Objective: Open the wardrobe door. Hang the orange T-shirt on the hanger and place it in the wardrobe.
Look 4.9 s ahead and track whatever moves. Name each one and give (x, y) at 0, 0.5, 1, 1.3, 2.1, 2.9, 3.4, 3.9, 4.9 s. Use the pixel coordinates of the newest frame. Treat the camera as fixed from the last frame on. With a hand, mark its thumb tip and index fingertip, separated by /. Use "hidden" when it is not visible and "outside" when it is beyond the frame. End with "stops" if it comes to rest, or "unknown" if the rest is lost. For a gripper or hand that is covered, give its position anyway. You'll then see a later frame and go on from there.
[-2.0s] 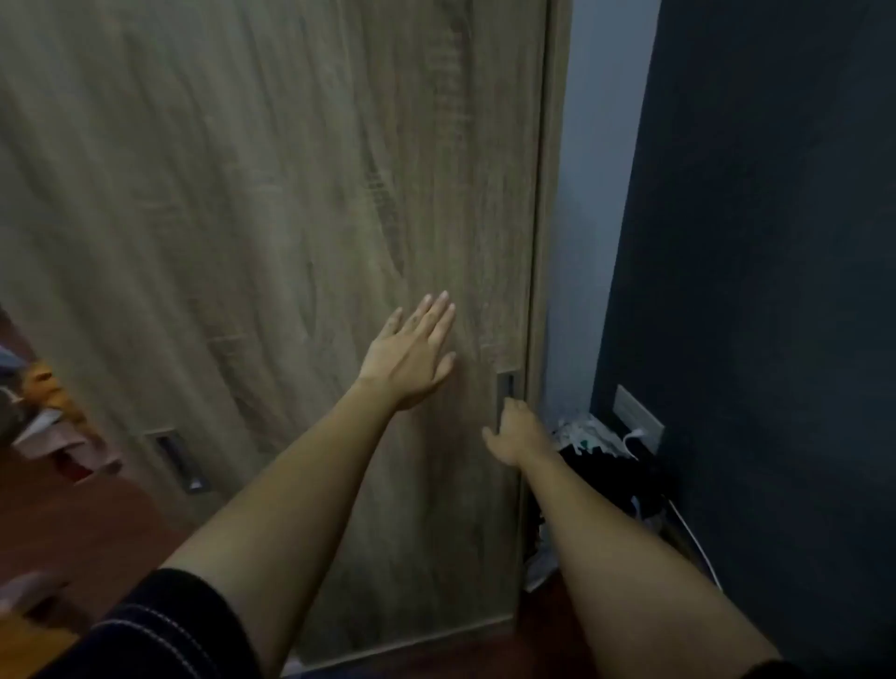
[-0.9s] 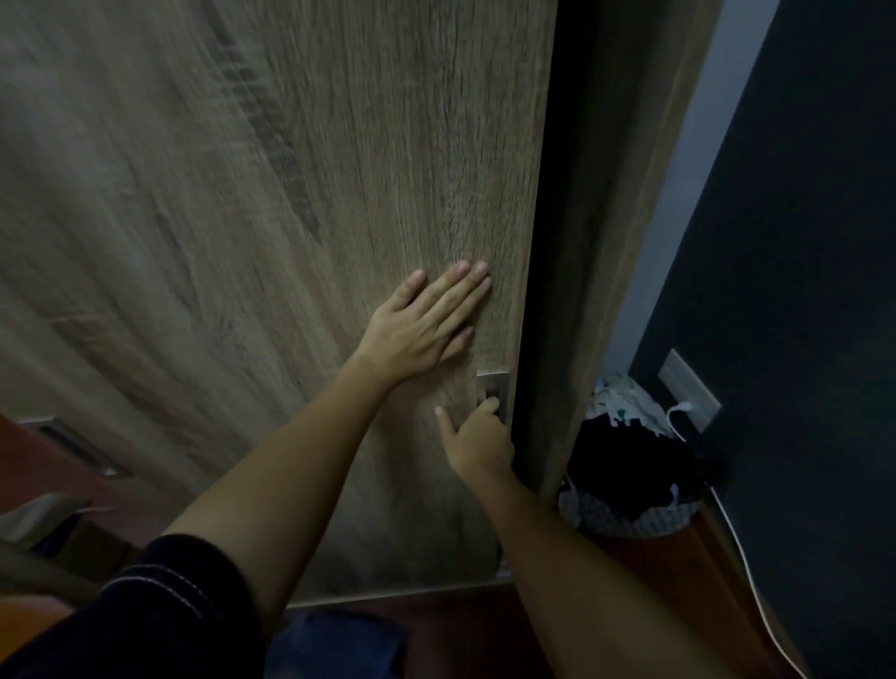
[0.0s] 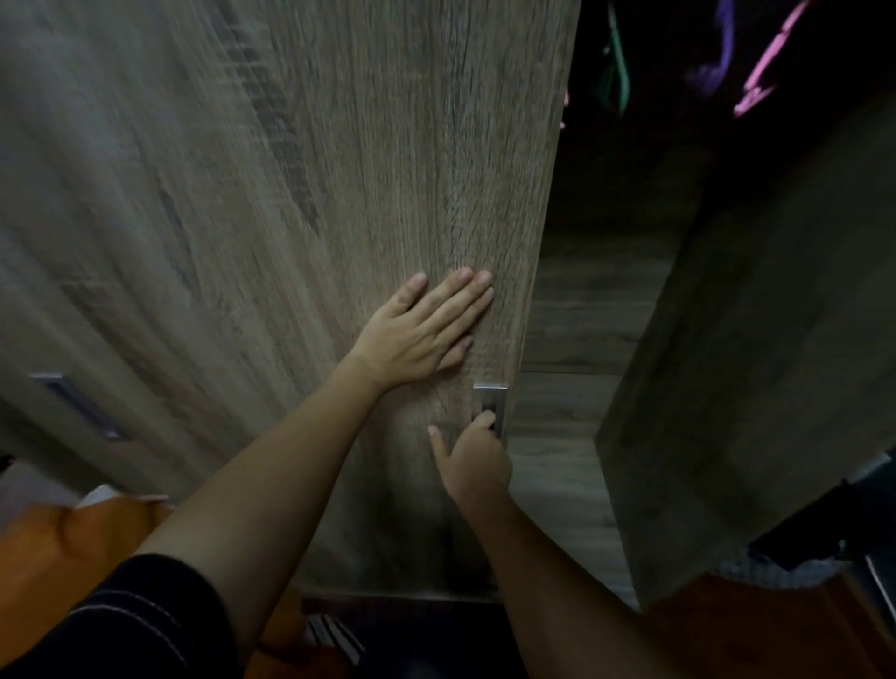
wooden sliding wardrobe door: (273, 280) (195, 288) (116, 296) outside stops
orange T-shirt: (77, 560) (77, 560) (77, 560) (77, 560) outside outside hidden (521, 664) (891, 194)
lime green hanger: hidden (495, 56) (495, 56) (495, 56) (495, 56) (495, 56) (495, 56) (495, 56) outside
left hand: (470, 330)/(488, 283) (388, 328)/(395, 280) (305, 349)/(323, 282) (175, 445)/(154, 372) outside outside outside (231, 90)/(223, 115) outside/(490, 3)
right hand: (436, 421)/(481, 413) (354, 433)/(424, 401) (333, 507)/(368, 432) (253, 473)/(260, 426) outside/(18, 508) outside outside (711, 93)/(647, 116) outside

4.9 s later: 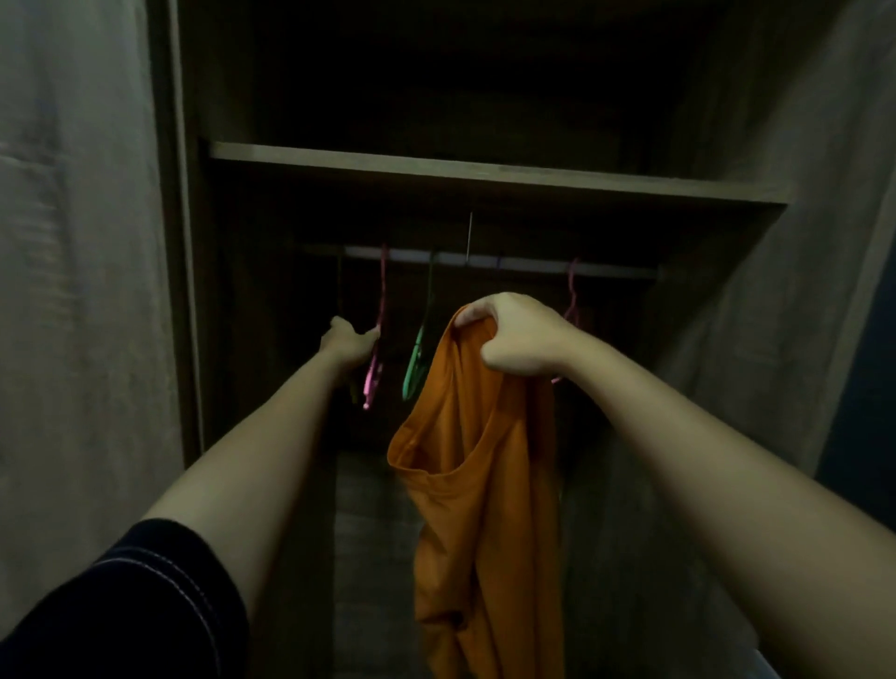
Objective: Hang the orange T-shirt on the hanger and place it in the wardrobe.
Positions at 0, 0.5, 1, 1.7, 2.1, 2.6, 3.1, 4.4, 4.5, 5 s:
orange T-shirt: (483, 504) (476, 527) outside outside outside hidden hidden hidden hidden hidden
lime green hanger: (340, 311) (343, 318) (273, 459) (110, 605) (218, 599) (196, 577) (186, 574) (306, 570) (292, 580) (321, 578)
left hand: (371, 325)/(343, 320) (349, 333)/(342, 335) (211, 516)/(206, 514) outside (4, 667)/(90, 628) outside/(60, 624) outside outside/(52, 623) (13, 639)/(28, 648) (127, 605)/(160, 572)
right hand: (487, 356)/(448, 321) (497, 397)/(457, 351) (428, 534)/(403, 475) (428, 512)/(423, 430) (342, 545)/(295, 451) (229, 497)/(280, 487) (211, 499)/(243, 468) (361, 502)/(368, 506) (355, 511)/(362, 512) (370, 523)/(382, 522)

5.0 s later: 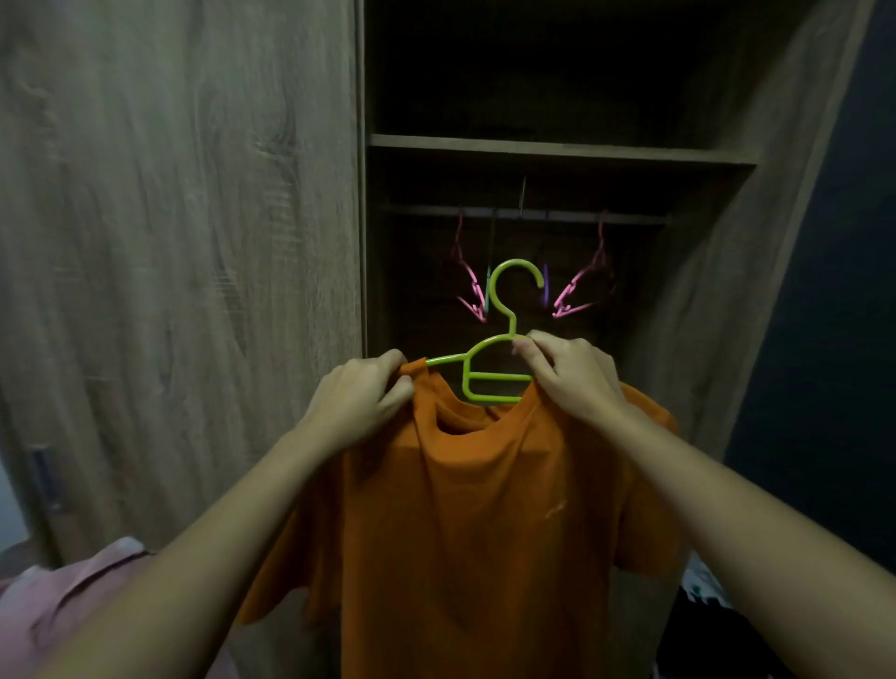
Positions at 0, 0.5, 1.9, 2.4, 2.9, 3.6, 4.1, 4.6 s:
orange T-shirt: (476, 539) (481, 537) (443, 503) (456, 497) (420, 485) (434, 387) (426, 365) (408, 414)
lime green hanger: (497, 367) (497, 367) (453, 332) (485, 317) (450, 337) (441, 226) (429, 228) hidden
left hand: (419, 371)/(412, 370) (425, 364)/(407, 367) (366, 334)/(372, 334) (324, 353)/(322, 361) (373, 347)/(368, 361) (453, 280)/(446, 258) (445, 283)/(426, 253) (424, 295)/(401, 267)
right hand: (522, 338)/(516, 350) (530, 343)/(525, 345) (542, 339)/(531, 347) (568, 329)/(559, 328) (491, 329)/(491, 319) (430, 244)/(431, 242) (423, 247)/(421, 254) (431, 220)/(424, 224)

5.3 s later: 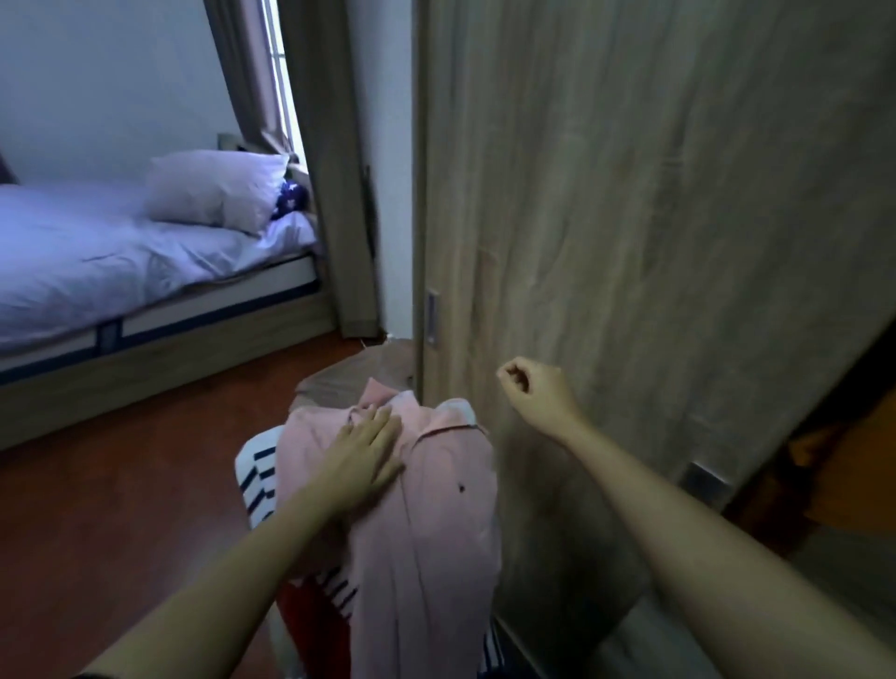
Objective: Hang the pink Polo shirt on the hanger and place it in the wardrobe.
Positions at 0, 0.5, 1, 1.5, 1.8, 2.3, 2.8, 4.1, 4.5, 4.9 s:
pink polo shirt: (413, 518) (403, 503) (406, 465) (414, 500) (413, 583) outside outside outside hidden hidden
left hand: (401, 455)/(393, 421) (380, 457)/(379, 434) (392, 389)/(384, 351) (369, 386)/(383, 363) (302, 384)/(314, 348) (438, 418)/(475, 375) (789, 542)/(771, 468) outside outside outside
right hand: (502, 375)/(500, 381) (447, 405)/(463, 393) (475, 353)/(469, 356) (507, 363)/(494, 354) (551, 398)/(543, 369) outside/(887, 537) outside unknown

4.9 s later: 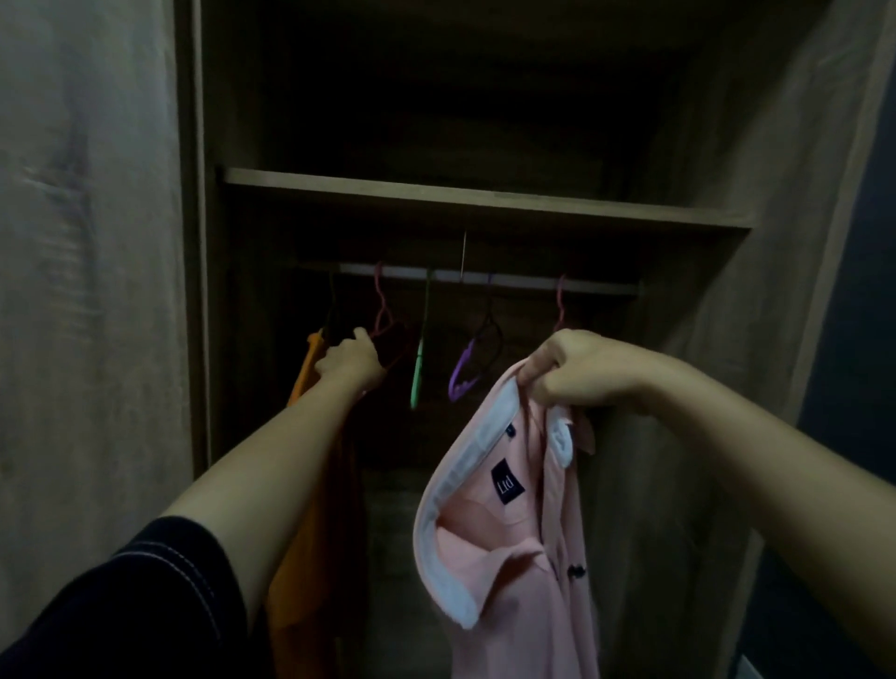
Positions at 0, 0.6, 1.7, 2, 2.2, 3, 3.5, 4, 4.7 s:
pink polo shirt: (518, 546) (480, 565) outside outside outside outside outside outside outside
pink hanger: (381, 336) (346, 332) (204, 598) (237, 605) (273, 595) (399, 560) (368, 565) (380, 534) (273, 482)
left hand: (381, 366)/(361, 337) (337, 369)/(325, 359) outside outside outside outside/(236, 660) (228, 612)/(262, 556) (162, 612)/(121, 597) (26, 561)/outside
right hand: (542, 393)/(522, 393) (513, 424)/(491, 422) (450, 512)/(454, 471) (429, 541)/(409, 485) (324, 575)/(317, 521) (442, 548)/(435, 501) (389, 544)/(394, 506) (422, 493)/(435, 443) (543, 507)/(533, 482)

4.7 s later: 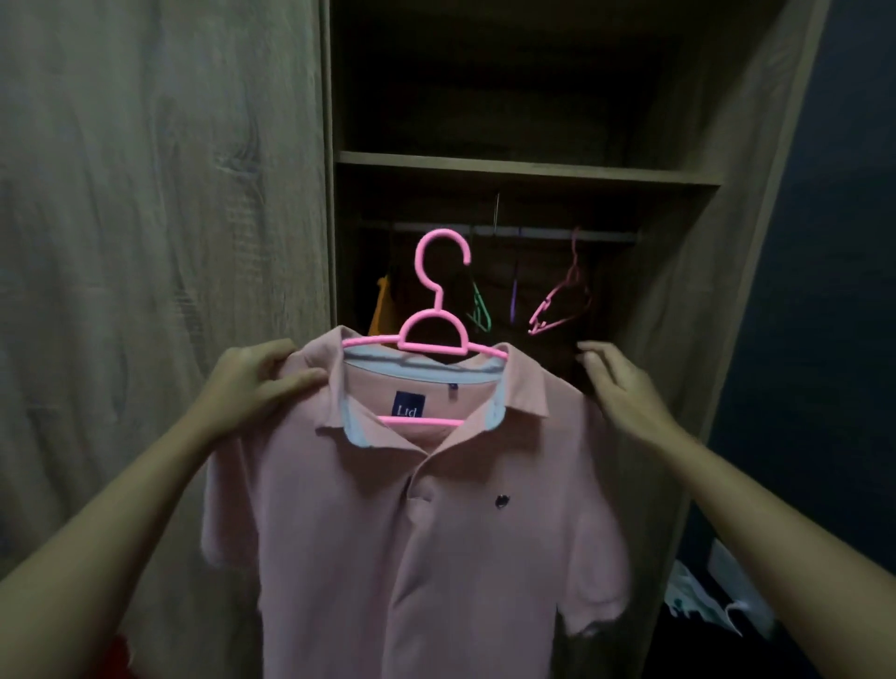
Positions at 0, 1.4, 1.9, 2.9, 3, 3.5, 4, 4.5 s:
pink polo shirt: (420, 518) (387, 529) (389, 548) (447, 413) (445, 403) (425, 404) (426, 442) (426, 442)
pink hanger: (433, 343) (382, 335) (417, 362) (443, 264) (438, 252) (429, 266) (428, 249) hidden
left hand: (323, 376)/(289, 376) (300, 367)/(301, 362) (354, 382)/(339, 378) (352, 303)/(323, 260) (350, 303)/(323, 260) (349, 305)/(324, 262) (317, 336)/(276, 295) (7, 645)/outside
right hand: (579, 362)/(570, 354) (551, 489)/(557, 478) (447, 371)/(443, 373) (422, 292)/(420, 286) (420, 278)/(420, 273) (411, 285)/(410, 289) (401, 272)/(401, 261) (148, 499)/(146, 505)

